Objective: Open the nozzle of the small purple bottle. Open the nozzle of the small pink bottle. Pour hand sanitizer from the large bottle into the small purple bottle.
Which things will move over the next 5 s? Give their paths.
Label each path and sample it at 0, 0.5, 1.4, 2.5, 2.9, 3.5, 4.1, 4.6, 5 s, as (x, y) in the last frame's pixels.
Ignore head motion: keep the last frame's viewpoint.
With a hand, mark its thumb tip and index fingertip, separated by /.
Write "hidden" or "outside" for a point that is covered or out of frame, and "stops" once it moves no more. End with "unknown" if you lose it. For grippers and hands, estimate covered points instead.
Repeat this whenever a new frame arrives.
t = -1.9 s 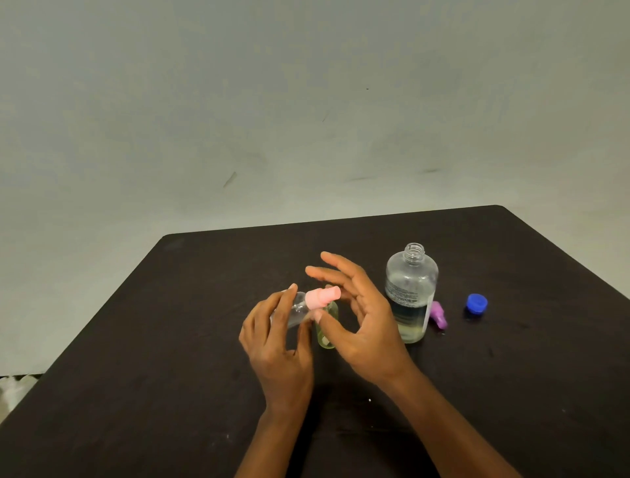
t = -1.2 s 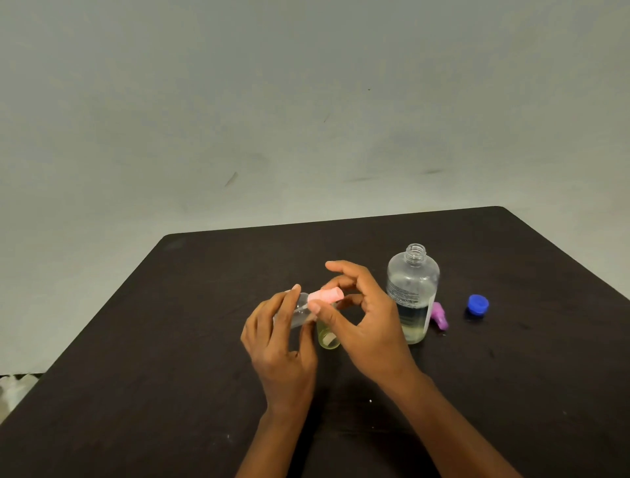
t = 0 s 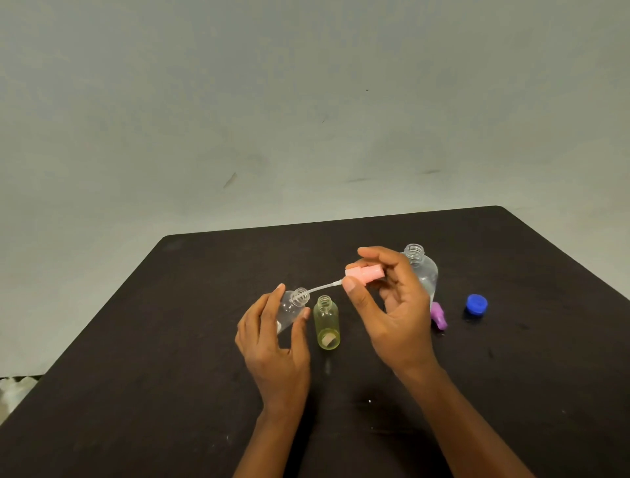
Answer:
small clear bottle: (288, 310) (287, 310) (263, 314) (232, 325) (230, 330) stops
pink spray nozzle: (363, 274) (384, 266) (469, 275) (456, 300) (452, 309) stops
small yellow-green bottle: (327, 323) (327, 323) (327, 323) (327, 323) (327, 323) (327, 323) (324, 319) (310, 312) (312, 313)
large clear sanitizer bottle: (417, 281) (417, 281) (417, 281) (417, 281) (417, 281) (414, 291) (395, 289) (381, 277) (369, 290)
left hand: (302, 311)/(281, 287) (300, 311)/(278, 285) (279, 304)/(253, 288) (243, 315)/(220, 305) (246, 323)/(202, 311) (334, 316)/(279, 275) (337, 325)/(322, 306) (322, 318)/(305, 291) (323, 319)/(308, 289)
right hand: (348, 279)/(360, 249) (372, 268)/(383, 244) (464, 270)/(464, 259) (442, 293)/(451, 285) (450, 278)/(447, 270) (393, 317)/(404, 255) (371, 303)/(397, 255) (356, 299)/(385, 245) (350, 306)/(368, 256)

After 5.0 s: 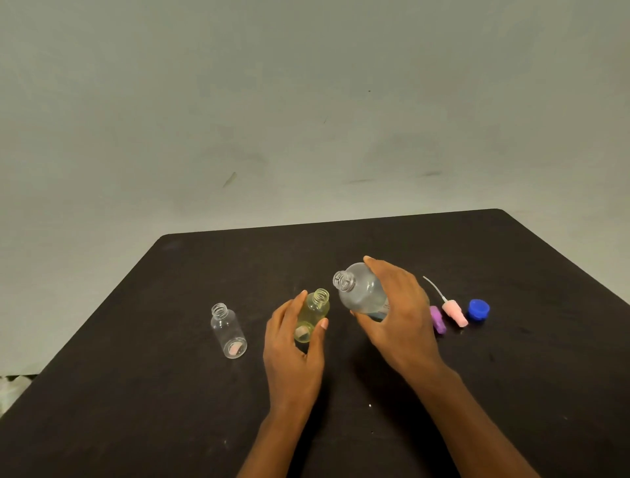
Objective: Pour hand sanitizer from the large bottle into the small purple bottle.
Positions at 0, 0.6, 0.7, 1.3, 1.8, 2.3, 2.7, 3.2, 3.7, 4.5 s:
large clear sanitizer bottle: (372, 293) (383, 292) (383, 293) (388, 293) (390, 291) stops
right hand: (350, 308)/(368, 258) (358, 314)/(362, 259) (359, 314)/(362, 260) (363, 315)/(359, 262) (367, 314)/(357, 262) stops

